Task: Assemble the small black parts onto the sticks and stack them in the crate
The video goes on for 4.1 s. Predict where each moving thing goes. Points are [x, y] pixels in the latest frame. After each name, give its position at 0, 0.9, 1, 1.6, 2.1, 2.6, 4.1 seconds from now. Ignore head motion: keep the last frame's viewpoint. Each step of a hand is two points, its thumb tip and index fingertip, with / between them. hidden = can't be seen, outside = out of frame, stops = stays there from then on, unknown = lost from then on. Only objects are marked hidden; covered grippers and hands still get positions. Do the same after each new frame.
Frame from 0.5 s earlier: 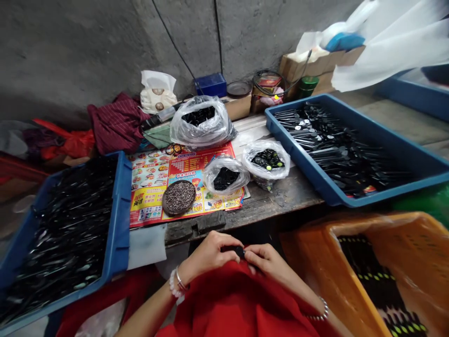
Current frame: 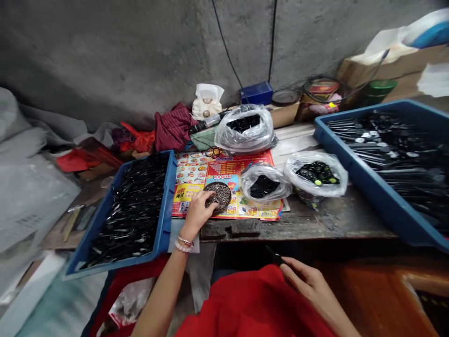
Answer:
black plastic stick assembly: [278, 259] [280, 255] [281, 255] [289, 251] [292, 255] [287, 253] [300, 274]
left hand: [215, 202]/[216, 195] [219, 197]/[218, 197] [219, 196]/[218, 197] [279, 246]/[281, 248] [285, 253]/[291, 257] [284, 253]/[282, 239] [289, 251]/[284, 239]
right hand: [280, 266]/[273, 264] [282, 258]/[283, 274] [283, 258]/[283, 273] [291, 254]/[285, 266] [291, 258]/[284, 268] [290, 263]/[284, 275] [298, 263]/[282, 263]

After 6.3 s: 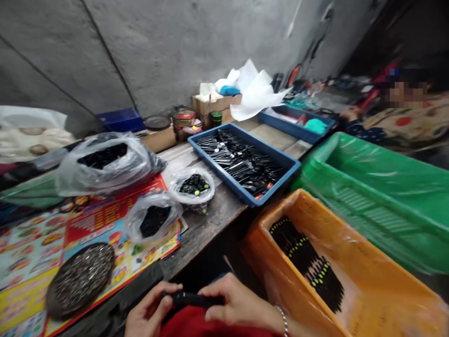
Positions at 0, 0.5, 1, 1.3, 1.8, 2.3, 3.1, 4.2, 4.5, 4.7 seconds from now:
black plastic stick assembly: [193, 300] [196, 294] [204, 307] [203, 313] [199, 307] [206, 331] [201, 306] [174, 291] [172, 287] [171, 292]
right hand: [206, 325]/[208, 324] [202, 303]/[199, 305] [208, 317]/[209, 326] [204, 318]/[213, 334] [200, 314]/[210, 332] [203, 334]/outside [203, 312]/[209, 332] [227, 232]/[220, 233] [199, 194]/[195, 194] [199, 199]/[196, 200]

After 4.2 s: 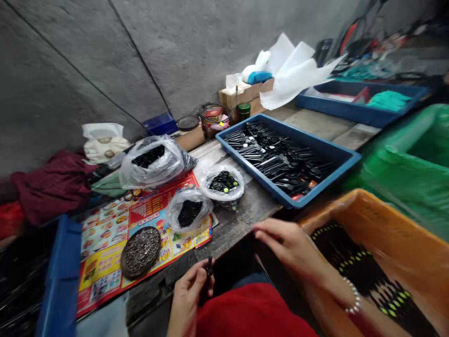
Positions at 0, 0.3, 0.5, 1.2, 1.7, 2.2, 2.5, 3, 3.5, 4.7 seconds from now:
black plastic stick assembly: [207, 279] [205, 275] [205, 279] [197, 274] [205, 275] [207, 279] [214, 283] [220, 283] [221, 284] [217, 285]
small black cap with green dot: hidden hidden hidden [200, 322] [208, 306] [216, 292] [218, 278] [221, 276] [222, 278] [219, 280]
left hand: [207, 266]/[211, 261] [207, 278]/[205, 268] [205, 287]/[205, 275] [199, 275]/[197, 264] [207, 276]/[206, 267] [206, 283]/[206, 271] [213, 287]/[213, 277] [217, 289]/[219, 277] [219, 289]/[221, 279] [216, 288]/[218, 280]
right hand: [258, 233]/[250, 233] [228, 190]/[224, 189] [228, 194]/[225, 196] [197, 324]/[201, 317] [198, 329]/[199, 314] [215, 298]/[217, 284] [220, 285]/[221, 273] [220, 284]/[224, 273] [221, 286]/[224, 281] [217, 286]/[224, 275]

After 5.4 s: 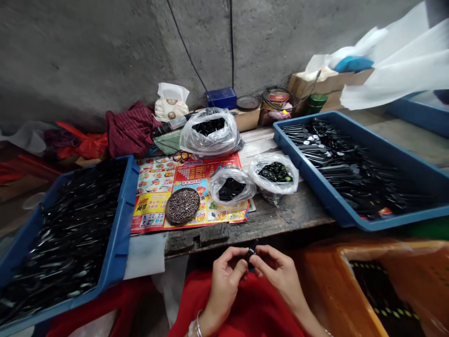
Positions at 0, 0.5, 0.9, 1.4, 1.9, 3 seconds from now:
left hand: [250, 260]/[249, 255] [250, 261]/[249, 257] [249, 261]/[247, 257] [250, 260]/[248, 257] [252, 261]/[249, 259] [255, 268]/[253, 266]
right hand: [250, 256]/[251, 258] [254, 255]/[251, 271] [250, 261]/[250, 262] [255, 252]/[251, 254] [256, 247]/[254, 254] [255, 263]/[260, 278]

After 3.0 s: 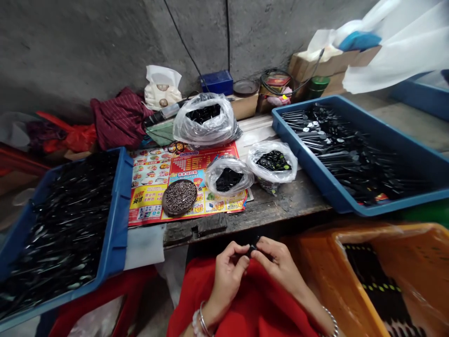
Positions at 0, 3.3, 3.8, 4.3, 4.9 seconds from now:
black plastic stick assembly: [251, 249] hidden hidden hidden [271, 251]
small black cap with green dot: [253, 246] hidden hidden hidden [277, 240]
left hand: [252, 256]/[250, 254] [34, 196]/[31, 198] [2, 198]/[11, 194] [221, 264]/[226, 258] [269, 263]/[263, 252]

